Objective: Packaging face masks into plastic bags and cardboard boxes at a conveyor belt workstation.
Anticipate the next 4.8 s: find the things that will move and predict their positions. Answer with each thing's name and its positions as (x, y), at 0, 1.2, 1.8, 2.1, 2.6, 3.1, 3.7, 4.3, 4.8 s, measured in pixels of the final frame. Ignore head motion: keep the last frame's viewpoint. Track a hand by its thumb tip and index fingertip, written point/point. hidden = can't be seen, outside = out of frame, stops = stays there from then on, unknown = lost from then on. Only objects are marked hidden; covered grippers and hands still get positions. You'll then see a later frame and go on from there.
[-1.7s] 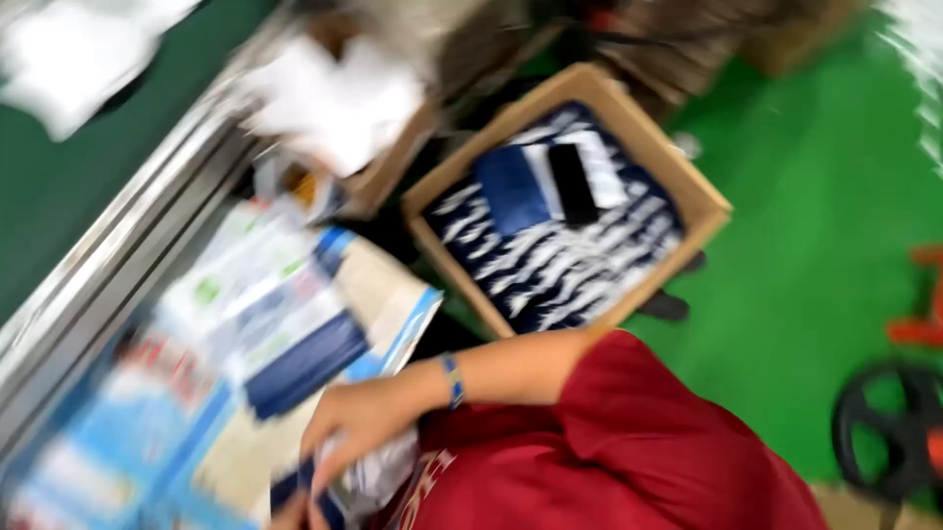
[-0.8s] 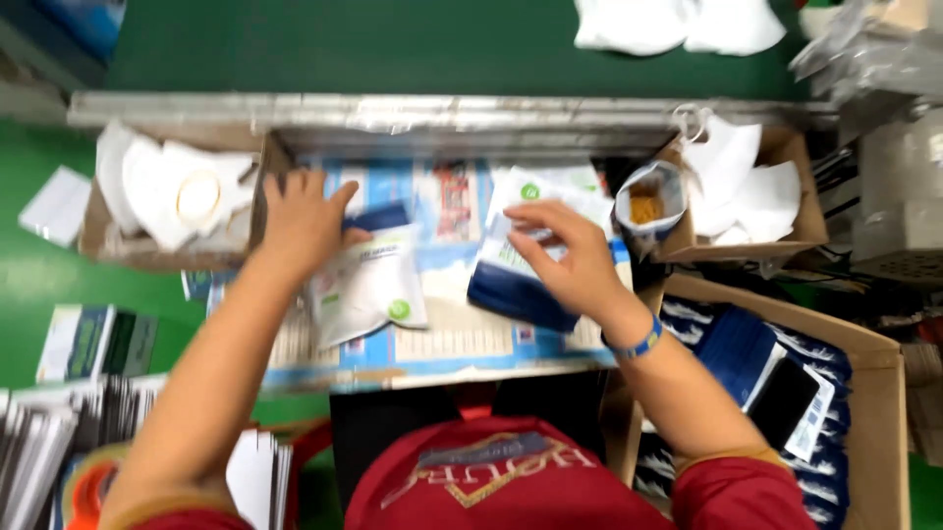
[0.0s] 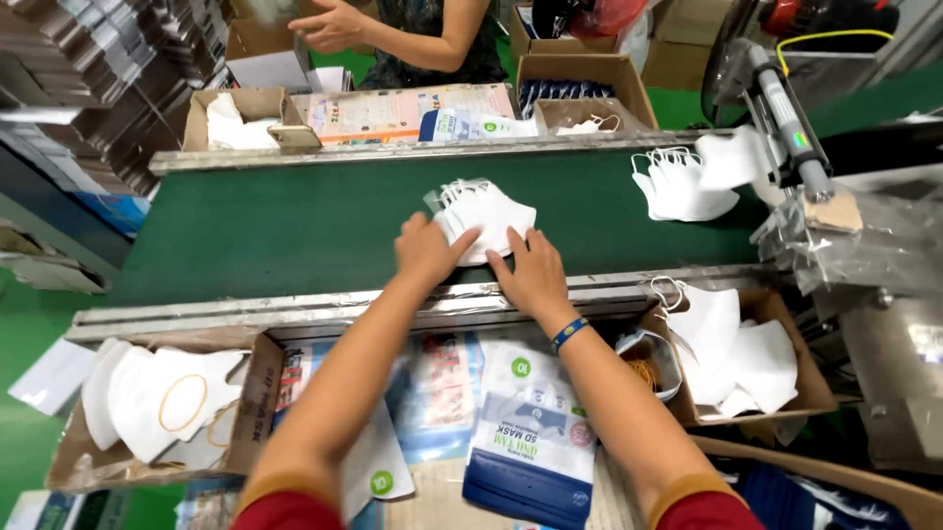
white and navy mask pouch: (530, 434) (530, 434) (507, 434) (476, 428) (499, 425) (542, 481) (511, 529) outside outside
bunch of white face masks: (483, 221) outside outside outside outside outside outside hidden hidden
left hand: (479, 240)/(439, 229) outside outside outside outside/(479, 517) outside/(446, 509) outside outside outside
right hand: (491, 256)/(513, 227) outside (498, 502)/(503, 481) (456, 467)/(447, 449) (485, 465)/(467, 453) (481, 522)/(471, 493) outside outside outside

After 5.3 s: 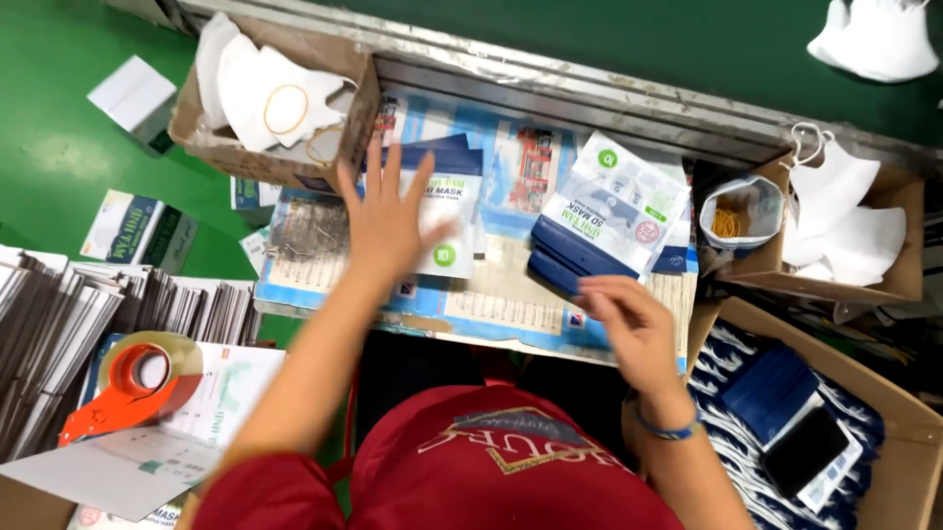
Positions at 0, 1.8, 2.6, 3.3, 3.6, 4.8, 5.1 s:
white and navy mask pouch: (435, 213) hidden (472, 190) stops
white and navy mask pouch: (609, 209) (545, 216) (648, 217) stops
bunch of white face masks: (872, 40) (872, 40) outside outside (777, 104) (644, 353) (585, 370)
right hand: (601, 298)/(588, 291) (557, 287)/(559, 293) outside (694, 39)/(714, 19) (717, 128)/(682, 96) (600, 326)/(601, 301) (642, 271)/(645, 257)

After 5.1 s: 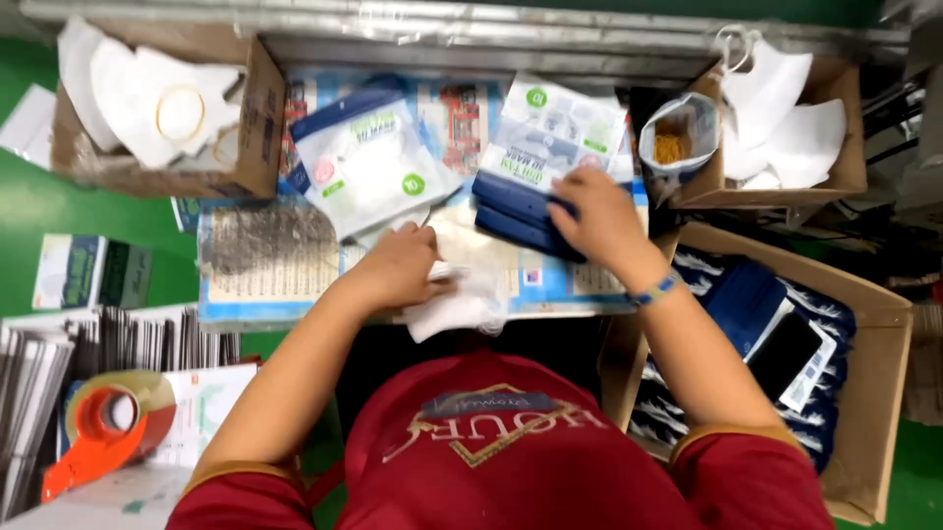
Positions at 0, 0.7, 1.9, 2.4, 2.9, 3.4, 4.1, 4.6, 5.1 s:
white and navy mask pouch: (386, 228) (386, 228) (386, 228) (386, 228) (386, 228) (386, 228) (383, 235) (327, 192) (367, 119)
white and navy mask pouch: (371, 160) (371, 160) (371, 160) (371, 160) (371, 160) (371, 160) (380, 208) (348, 164) hidden
white and navy mask pouch: (548, 155) (558, 153) (517, 282) (527, 336) (481, 296) (364, 154) (376, 185) (320, 144) (373, 45)
bunch of white face masks: (454, 303) (535, 290) hidden hidden hidden hidden hidden hidden hidden
left hand: (462, 302)/(466, 265) (530, 276)/(523, 234) (529, 294)/(547, 283) (518, 329)/(517, 276) (463, 283)/(444, 282) (362, 171)/(275, 143) (375, 212)/(315, 190) (373, 147)/(325, 100) (385, 224)/(369, 189)
right hand: (554, 209)/(556, 195) (543, 165)/(531, 150) (512, 326)/(496, 282) (545, 325)/(539, 310) (525, 246)/(516, 244) (399, 142)/(419, 102) (419, 166)/(452, 154) (412, 127)/(402, 130) outside

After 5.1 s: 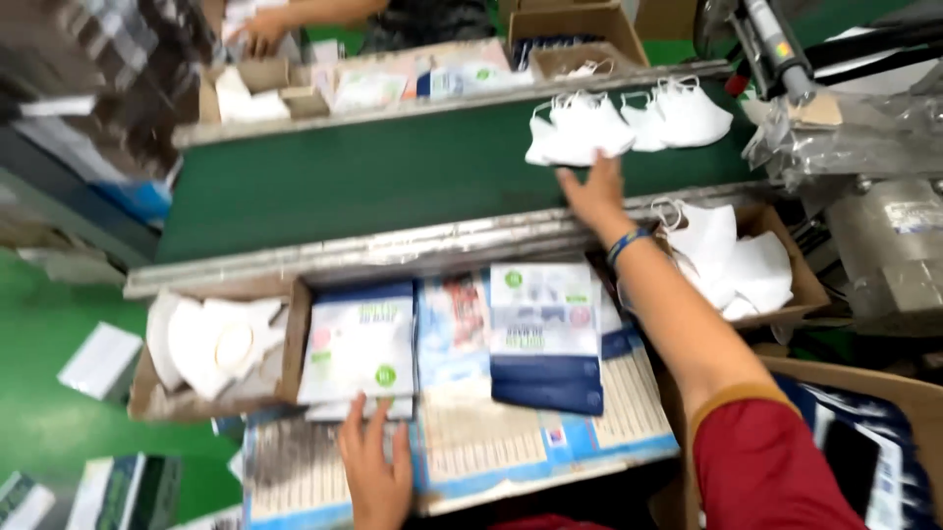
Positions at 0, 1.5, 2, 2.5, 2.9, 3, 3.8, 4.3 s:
white and navy mask pouch: (544, 327) (544, 327) (544, 327) (544, 327) (568, 305) (567, 312) (583, 324) (558, 337)
bunch of white face masks: (579, 131) (499, 429) (508, 439) (488, 524) (587, 448) (587, 455) (542, 361) (501, 352)
left hand: (400, 426)/(385, 397) (488, 445)/(466, 384) (488, 429)/(476, 396) (474, 486)/(487, 453) (579, 433)/(570, 403) (583, 437)/(578, 409) (520, 354)/(535, 333) (525, 361)/(534, 350)
right hand: (558, 173)/(594, 145) (504, 432)/(486, 398) (506, 435)/(498, 409) (560, 382)/(553, 367) (574, 349)/(582, 348) (576, 339)/(583, 339) (570, 330)/(563, 319) (519, 389)/(512, 341)

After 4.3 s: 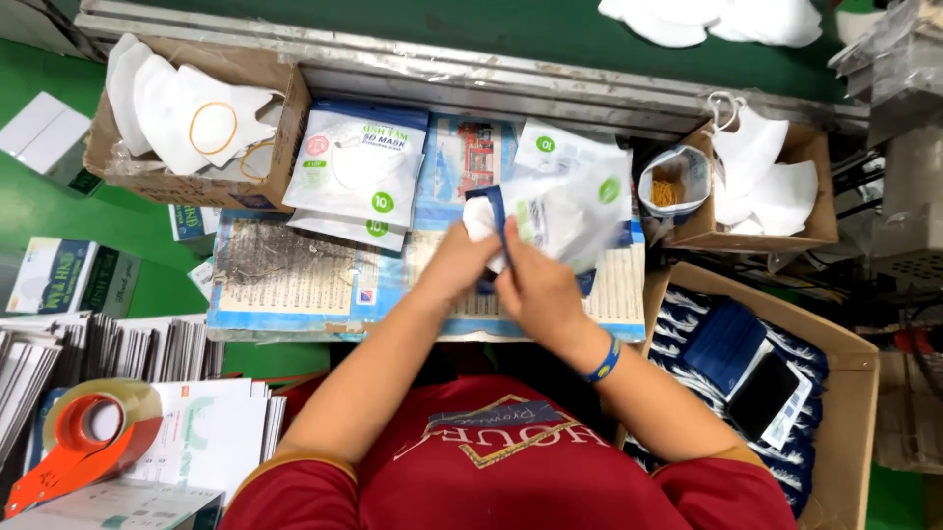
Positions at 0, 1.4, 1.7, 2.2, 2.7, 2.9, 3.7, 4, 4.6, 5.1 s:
white and navy mask pouch: (553, 218) (550, 355) (540, 354) (372, 199) (321, 181) (343, 172) stops
bunch of white face masks: hidden outside outside outside outside outside outside (567, 97) (455, 312) (507, 378)
left hand: (517, 236)/(526, 227) (507, 349)/(493, 338) (503, 344)/(489, 322) (389, 118)/(403, 110) (385, 202)/(369, 147) (429, 293)/(428, 256) (516, 19)/outside (499, 159)/(455, 70) (456, 308)/(448, 257) (463, 355)/(475, 329)
right hand: (512, 264)/(517, 212) (588, 327)/(581, 312) (571, 322)/(569, 315) (570, 309)/(549, 300) (562, 180)/(569, 151) (601, 51)/(638, 18) (521, 46)/(537, 21) (554, 129)/(528, 114) (477, 307)/(472, 272) (528, 293)/(529, 269)

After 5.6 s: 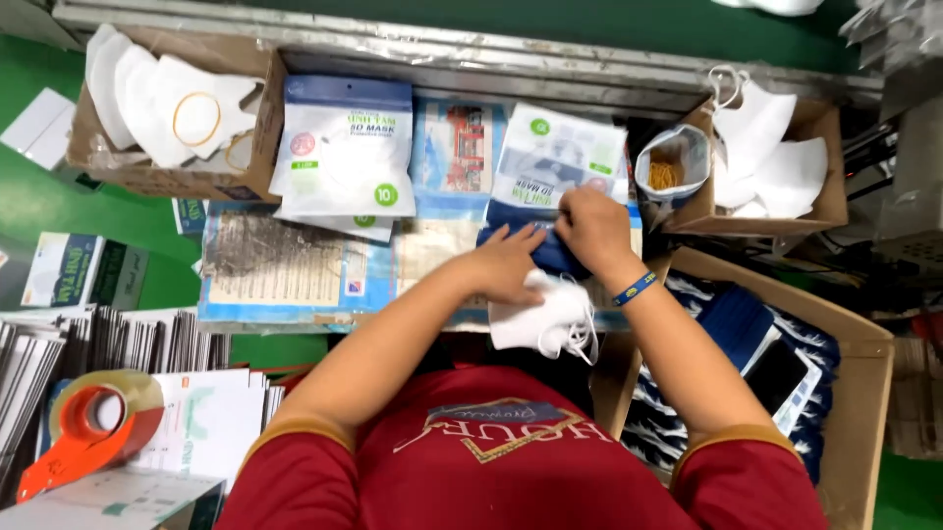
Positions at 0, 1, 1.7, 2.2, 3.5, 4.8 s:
white and navy mask pouch: (346, 227) (346, 227) (346, 227) (346, 227) (329, 232) outside
white and navy mask pouch: hidden hidden hidden hidden (370, 201) outside
white and navy mask pouch: hidden hidden hidden hidden (361, 191) outside
white and navy mask pouch: (345, 147) (345, 147) (345, 147) (345, 147) (364, 176) outside
white and navy mask pouch: (553, 180) (563, 224) (508, 298) (525, 341) (373, 158) outside
bunch of white face masks: (542, 317) (481, 277) hidden hidden hidden hidden
left hand: (540, 304)/(532, 269) (488, 251)/(488, 241) (495, 318)/(511, 304) (502, 334)/(501, 306) (358, 260)/(247, 142) outside
right hand: (559, 221)/(560, 211) (510, 244)/(511, 209) (489, 337)/(486, 316) (529, 332)/(526, 324) (412, 242)/(408, 179) unknown

